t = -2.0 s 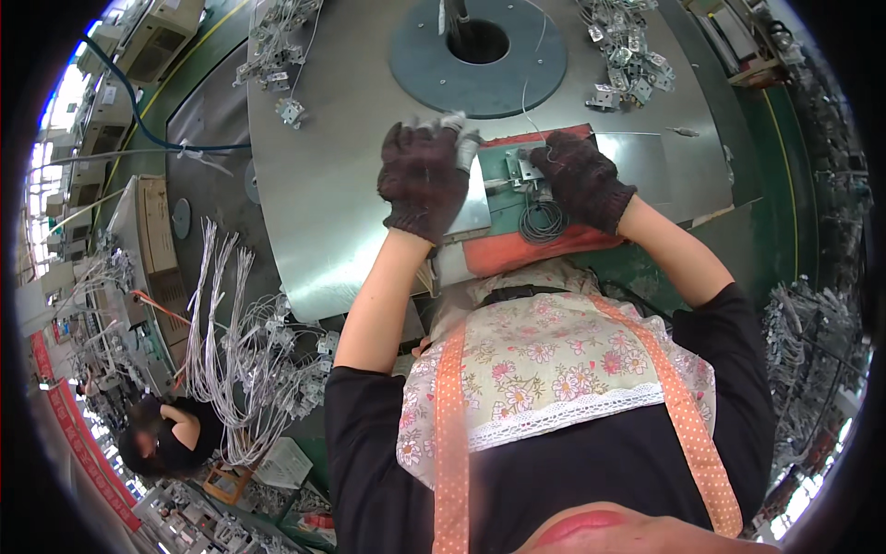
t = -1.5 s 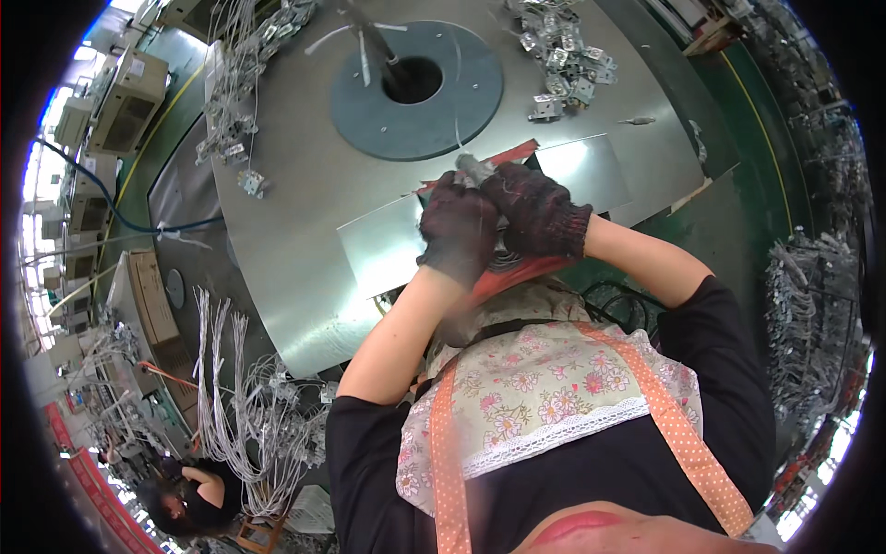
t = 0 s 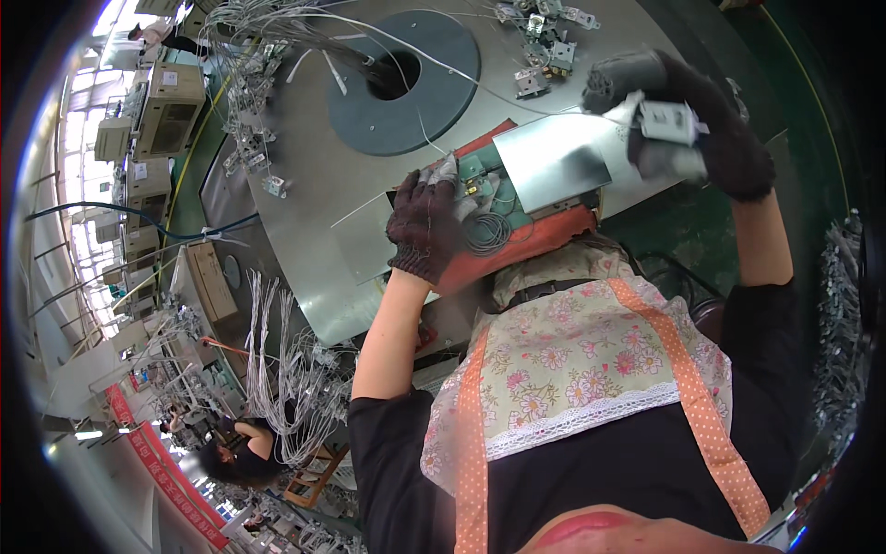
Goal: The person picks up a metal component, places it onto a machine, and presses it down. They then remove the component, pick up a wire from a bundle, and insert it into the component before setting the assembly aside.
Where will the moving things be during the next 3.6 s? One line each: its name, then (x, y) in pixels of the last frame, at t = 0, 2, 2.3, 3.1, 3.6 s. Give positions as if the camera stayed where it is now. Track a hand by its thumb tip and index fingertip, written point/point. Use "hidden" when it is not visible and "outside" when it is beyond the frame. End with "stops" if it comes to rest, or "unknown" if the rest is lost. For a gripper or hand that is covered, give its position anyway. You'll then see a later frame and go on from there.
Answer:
metal thermostat with capillary wire: (468, 188) (428, 179) (353, 187) (401, 173) (401, 173)
metal thermostat with capillary wire: (669, 122) (490, 170) (466, 189) (470, 202) (465, 180)
left hand: (474, 199)/(451, 158) (438, 181)/(419, 153) (356, 185)/(351, 174) (459, 201)/(453, 175) (462, 196)/(454, 161)
right hand: (647, 145)/(608, 89) (502, 195)/(478, 148) (490, 192)/(464, 182) (480, 203)/(447, 159) (507, 115)/(491, 73)

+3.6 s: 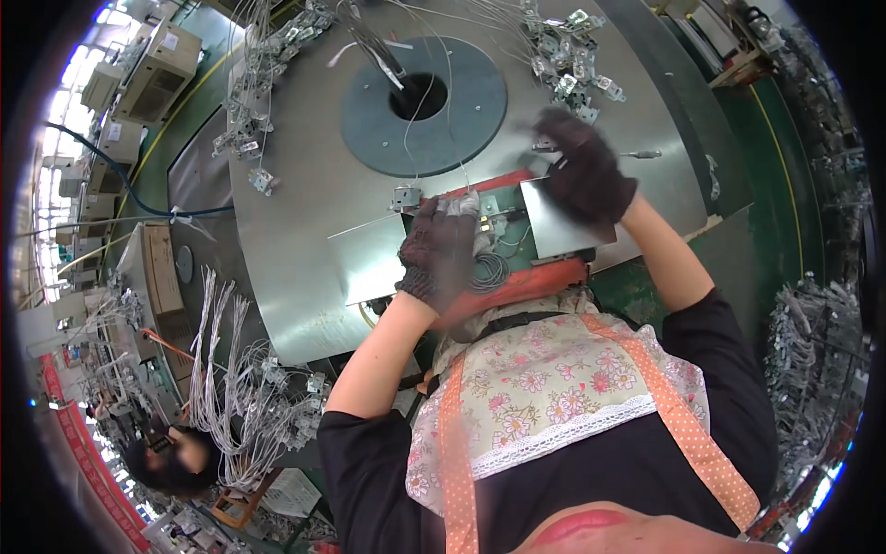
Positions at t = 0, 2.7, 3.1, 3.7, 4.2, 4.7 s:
metal thermostat with capillary wire: (478, 217) hidden (491, 230) (484, 229) (482, 227) (484, 216)
metal thermostat with capillary wire: hidden hidden (612, 183) (586, 179) (616, 163) (675, 189)
left hand: (471, 232)/(471, 196) (484, 228)/(476, 223) (483, 242)/(474, 201) (482, 238)/(471, 195) (485, 235)/(476, 196) (498, 212)/(481, 187)
right hand: (534, 165)/(532, 121) (625, 168)/(595, 141) (635, 209)/(594, 144) (593, 200)/(568, 144) (622, 196)/(598, 156) (678, 212)/(621, 164)

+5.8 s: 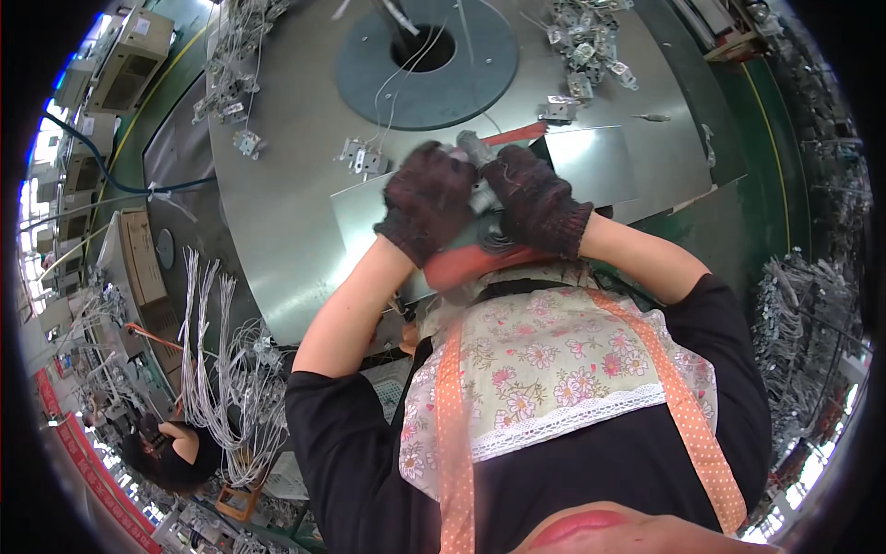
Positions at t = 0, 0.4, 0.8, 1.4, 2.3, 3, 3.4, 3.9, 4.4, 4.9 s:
metal thermostat with capillary wire: (483, 195) (502, 179) (503, 178) (498, 180) (499, 183) (506, 186) (501, 185) (503, 182) hidden hidden
metal thermostat with capillary wire: (558, 109) (558, 109) (551, 119) (596, 111) (689, 133) (642, 95) (630, 103) (626, 112) (517, 164) (473, 179)
left hand: (478, 185)/(467, 163) (498, 195)/(488, 162) (494, 197)/(477, 155) (496, 196)/(477, 156) (493, 194)/(475, 155) (495, 197)/(479, 153) (490, 199)/(477, 155) (497, 198)/(483, 164) (418, 136)/(404, 123) (401, 131)/(390, 119)
right hand: (498, 204)/(474, 150) (519, 182)/(491, 139) (567, 122)/(537, 94) (616, 117)/(615, 91) (678, 145)/(662, 93) (679, 117)/(623, 59) (645, 125)/(605, 66) (636, 148)/(617, 82) (540, 184)/(522, 153) (498, 191)/(485, 176)

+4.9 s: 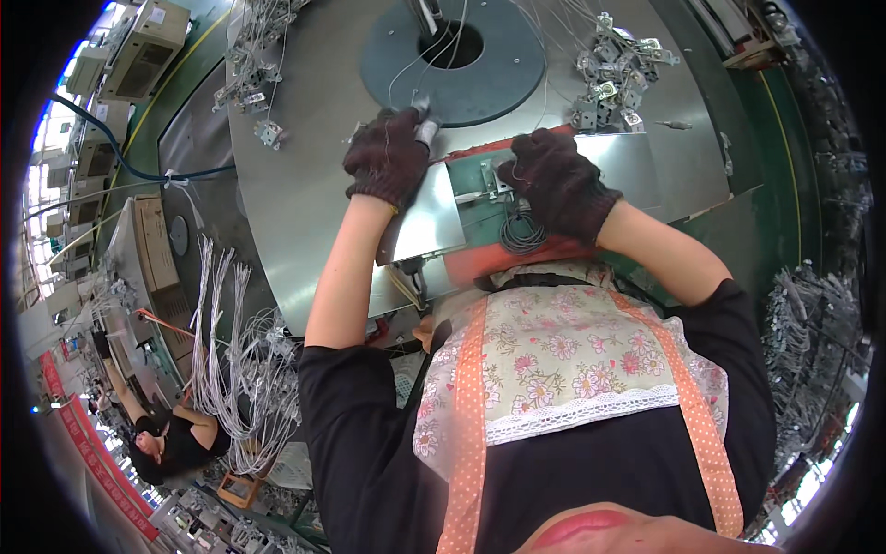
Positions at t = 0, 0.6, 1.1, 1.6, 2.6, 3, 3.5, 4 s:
metal thermostat with capillary wire: (500, 177) (521, 200) (521, 182) stops
metal thermostat with capillary wire: hidden hidden hidden hidden (597, 121) (608, 110) (620, 120) (616, 110)
left hand: (429, 126)/(417, 113) (515, 190)/(515, 166) (508, 186)/(506, 154) (519, 194)/(499, 156) (511, 191)/(502, 157) (507, 191)/(504, 163) (513, 191)/(505, 158) (507, 190)/(503, 168)
right hand: (524, 190)/(511, 174) (521, 206)/(502, 141) (584, 123)/(568, 97) (639, 105)/(622, 86) (622, 98)/(568, 83) (625, 127)/(575, 81) (635, 126)/(596, 80) (648, 137)/(594, 70)

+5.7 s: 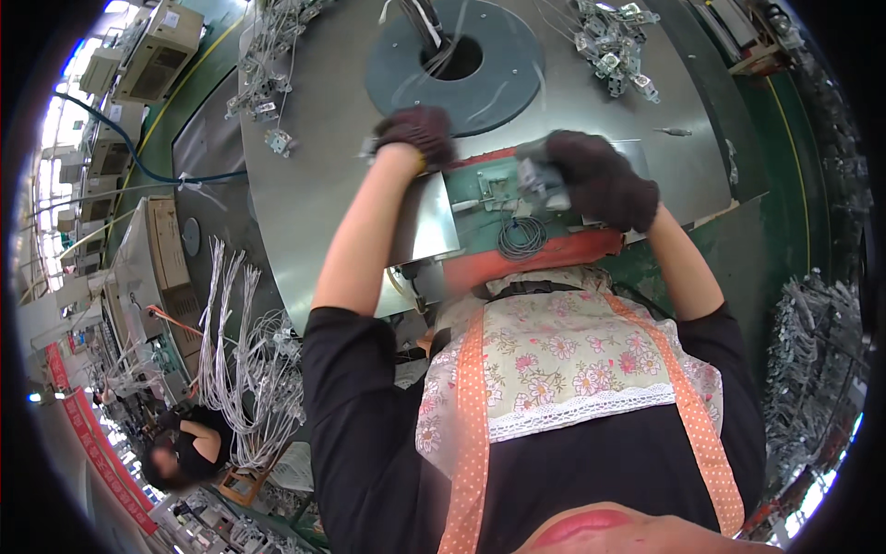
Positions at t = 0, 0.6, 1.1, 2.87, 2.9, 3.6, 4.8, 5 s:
metal thermostat with capillary wire: (537, 177) (503, 186) (501, 185) (513, 186) (518, 188) (501, 186) (520, 190) (516, 188)
left hand: (449, 151)/(441, 139) (441, 144)/(426, 138) (432, 142)/(419, 120) (508, 166)/(513, 143) (496, 148)/(504, 134) (442, 142)/(425, 124) (510, 201)/(507, 163) (519, 204)/(503, 164)
right hand: (551, 198)/(532, 153) (529, 205)/(504, 183) (526, 195)/(511, 176) (536, 204)/(508, 166) (537, 202)/(510, 166) (529, 200)/(504, 180) (568, 159)/(558, 119) (596, 129)/(600, 97)

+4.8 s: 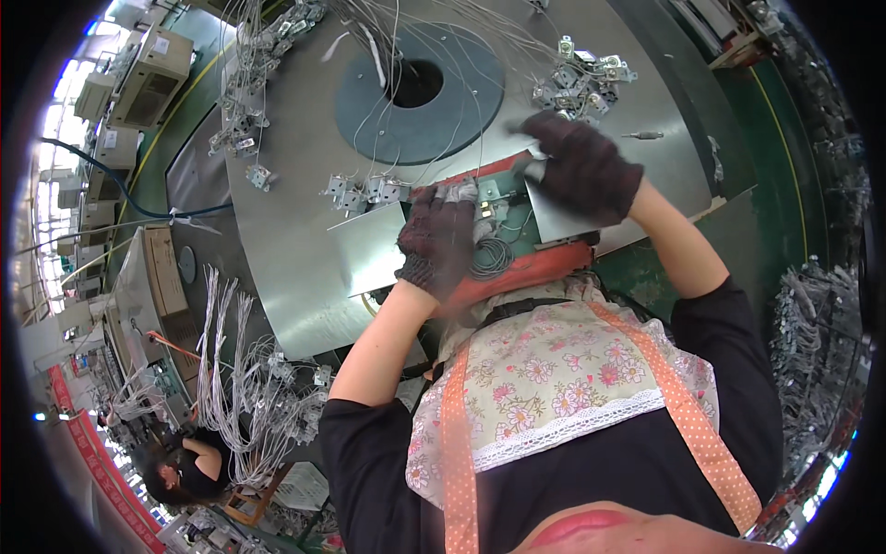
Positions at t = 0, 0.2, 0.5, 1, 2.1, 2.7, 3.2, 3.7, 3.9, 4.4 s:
metal thermostat with capillary wire: hidden hidden hidden hidden (637, 140) (529, 140) (519, 160) (510, 162) (511, 162) (571, 148)
left hand: (476, 222)/(470, 185) (485, 224)/(467, 186) (487, 227)/(467, 189) (487, 228)/(468, 189) (487, 226)/(468, 186) (486, 220)/(469, 186) (474, 219)/(471, 193) (488, 225)/(476, 190) (473, 213)/(474, 188) (491, 196)/(475, 166)
right hand: (529, 176)/(518, 137) (563, 142)/(566, 108) (588, 126)/(585, 90) (648, 89)/(653, 64) (615, 153)/(616, 108) (537, 131)/(507, 118) (534, 185)/(492, 124) (521, 191)/(492, 129) (521, 190)/(493, 129) (569, 176)/(548, 127)

